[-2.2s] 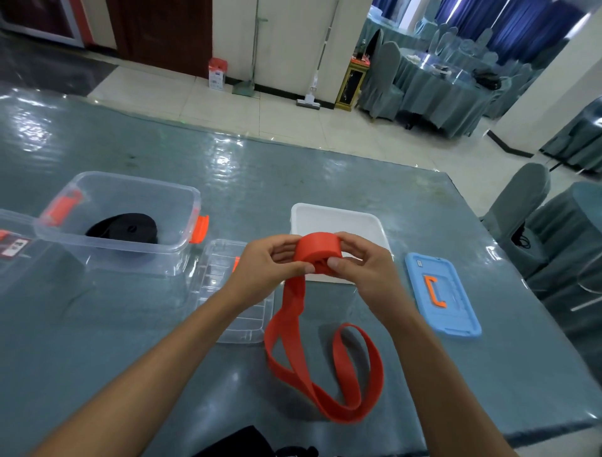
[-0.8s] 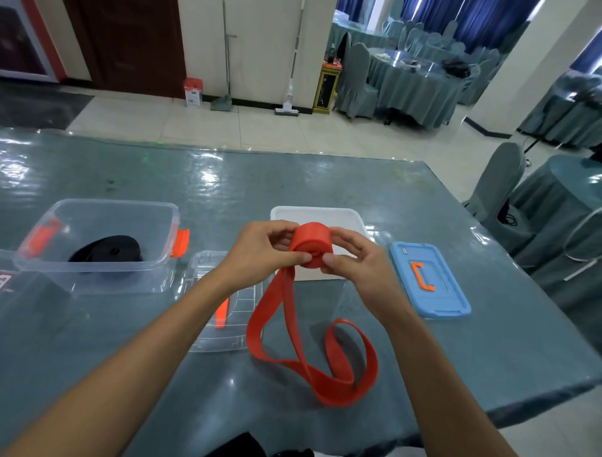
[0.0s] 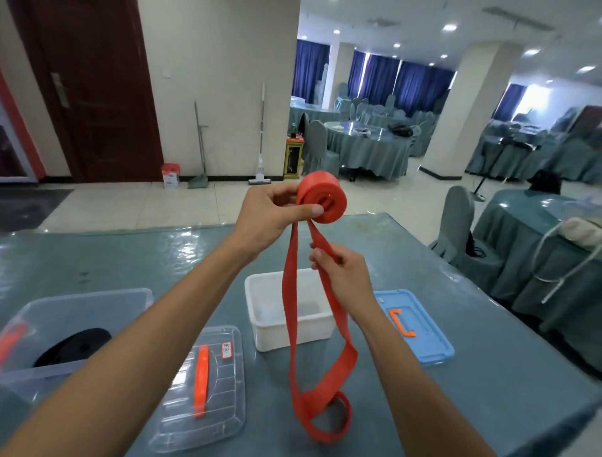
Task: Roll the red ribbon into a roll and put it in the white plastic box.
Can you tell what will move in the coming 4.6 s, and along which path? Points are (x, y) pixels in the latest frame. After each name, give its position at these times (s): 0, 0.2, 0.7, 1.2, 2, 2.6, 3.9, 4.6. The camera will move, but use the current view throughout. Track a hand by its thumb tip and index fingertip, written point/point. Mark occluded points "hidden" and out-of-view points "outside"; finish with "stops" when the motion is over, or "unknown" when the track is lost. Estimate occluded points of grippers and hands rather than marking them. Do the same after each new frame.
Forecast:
red ribbon: (321, 198) (324, 191) (303, 274) (327, 322) (344, 332) (362, 322) (377, 322) (377, 328)
left hand: (320, 211)/(315, 193) (323, 202)/(315, 186) (307, 285)/(299, 271) (331, 339)/(325, 323) (342, 348)/(352, 326) (367, 334)/(360, 308) (373, 335)/(363, 309) (380, 338)/(375, 316)
right hand: (316, 251)/(310, 250) (325, 250)/(321, 239) (322, 290)/(330, 259) (333, 337)/(332, 308) (350, 345)/(337, 314) (370, 334)/(357, 306) (386, 329)/(380, 306) (381, 339)/(369, 312)

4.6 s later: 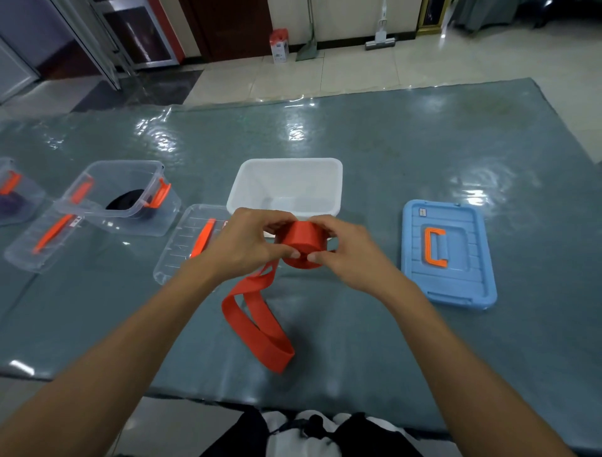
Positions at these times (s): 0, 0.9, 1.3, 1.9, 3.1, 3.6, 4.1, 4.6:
red ribbon: (303, 243) (310, 226) (304, 215) (310, 199) (311, 215) (315, 196) (316, 208) (311, 223)
left hand: (298, 255)/(301, 228) (305, 234)/(305, 203) (295, 230)/(294, 196) (304, 216)/(301, 179) (306, 232)/(307, 202) (300, 213)/(300, 179) (306, 225)/(308, 185) (300, 238)/(304, 213)
right hand: (307, 256)/(304, 221) (318, 239)/(318, 202) (316, 232)/(324, 195) (322, 211)/(330, 173) (313, 230)/(309, 189) (327, 212)/(335, 180) (324, 224)/(329, 182) (320, 233)/(322, 182)

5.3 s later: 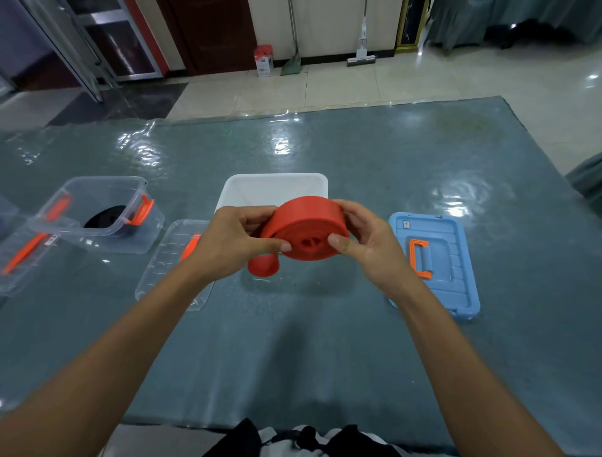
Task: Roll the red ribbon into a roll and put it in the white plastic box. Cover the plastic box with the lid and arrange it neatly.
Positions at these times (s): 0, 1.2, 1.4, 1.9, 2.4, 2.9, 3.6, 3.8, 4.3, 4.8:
red ribbon: (306, 228) (275, 205) (279, 194) (275, 218) (274, 229) (276, 231) (256, 225) stops
left hand: (292, 251)/(293, 211) (250, 198)/(242, 185) (249, 189)/(248, 178) (260, 206)/(262, 205) (261, 219)/(258, 222) (256, 221)/(258, 218) (274, 200)/(281, 203) (305, 193)/(314, 186) (395, 257)/(396, 246) (407, 264)/(399, 257)
right hand: (326, 239)/(332, 203) (281, 193)/(288, 186) (283, 183)/(287, 180) (282, 212)/(278, 212) (280, 219)/(279, 216) (280, 223)/(275, 210) (302, 203)/(303, 191) (339, 211)/(341, 201) (457, 295)/(466, 278) (456, 295)/(459, 293)

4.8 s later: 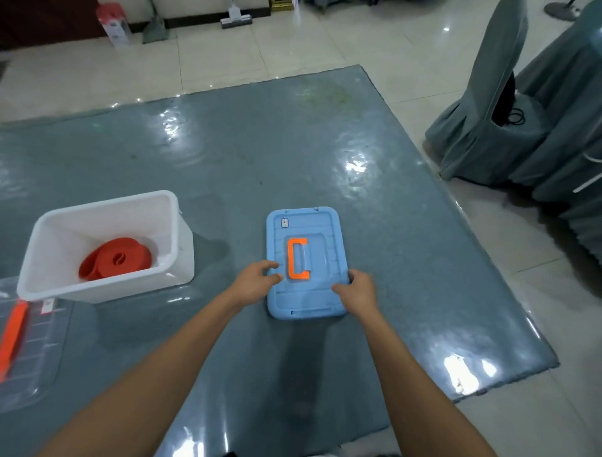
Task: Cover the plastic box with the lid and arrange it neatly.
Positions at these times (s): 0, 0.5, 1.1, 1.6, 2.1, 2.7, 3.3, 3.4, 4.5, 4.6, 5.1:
blue lid with orange handle: (306, 262) (303, 261) (203, 238) (120, 239) (127, 240) (120, 242) (102, 241) stops
clear lid with orange handle: (17, 341) (17, 341) (17, 341) (17, 341) (17, 341) (17, 341) (17, 341) (17, 341) (23, 337) (20, 339) (15, 362)
left hand: (281, 275)/(276, 265) (256, 246)/(254, 229) (107, 228)/(109, 205) (24, 258)/(23, 239) (62, 257)/(61, 240) (81, 259)/(84, 232) (53, 281)/(59, 259) (37, 303)/(39, 279) outside outside outside
right hand: (335, 290)/(339, 285) (350, 270)/(346, 256) (255, 222)/(263, 198) (159, 230)/(170, 195) (163, 230)/(172, 206) (126, 248)/(141, 234) (96, 259)/(98, 242) (69, 278)/(67, 264) (18, 380)/(22, 368) (14, 382)/(19, 368) (25, 401)/(23, 387)

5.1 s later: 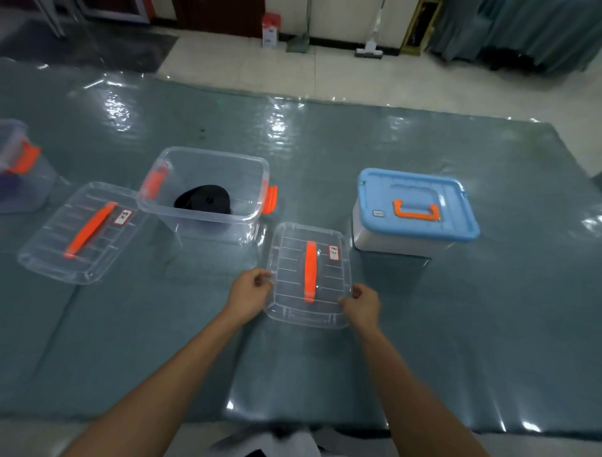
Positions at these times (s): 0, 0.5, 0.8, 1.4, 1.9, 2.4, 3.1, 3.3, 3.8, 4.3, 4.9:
clear lid with orange handle: (309, 273) (316, 300) (287, 298) (201, 195) (212, 184) (215, 187) (212, 185) (210, 184) (209, 186) stops
left hand: (269, 284)/(272, 276) (268, 266)/(263, 240) (240, 259)/(240, 239) (134, 191)/(134, 172) (160, 182)/(160, 174) (170, 179)/(179, 169) (167, 182)/(167, 167) (158, 178)/(154, 162) (155, 175)/(151, 173) (149, 172)/(150, 157) (148, 198)/(148, 183)
right hand: (343, 304)/(341, 293) (368, 324)/(361, 301) (351, 298)/(343, 272) (250, 213)/(251, 192) (252, 198)/(251, 189) (254, 190)/(275, 186) (257, 189)/(263, 173) (258, 190)/(262, 175) (217, 187)/(242, 177) (224, 191)/(241, 177) (225, 191)/(237, 175)

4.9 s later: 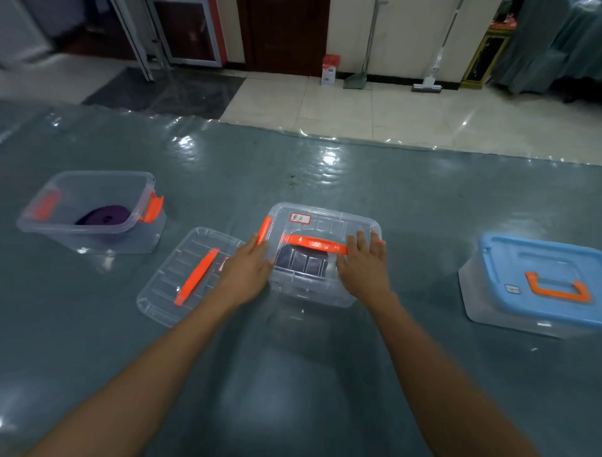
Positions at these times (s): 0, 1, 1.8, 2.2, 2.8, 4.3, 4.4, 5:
clear lid with orange handle: (196, 277) (196, 279) (183, 294) (151, 306) (85, 220) (111, 204) stops
left hand: (270, 259)/(266, 241) (145, 304)/(151, 287) (125, 289)/(119, 260) (75, 265)/(77, 242) (2, 220)/outside (63, 206)/(78, 196) (65, 206)/(78, 195) (56, 201)/(69, 189)
right hand: (342, 254)/(351, 236) (201, 307)/(207, 293) (214, 334)/(228, 309) (198, 316)/(189, 285) (99, 242)/(128, 223) (127, 204)/(143, 201) (125, 205)/(139, 192) (125, 199)/(137, 187)

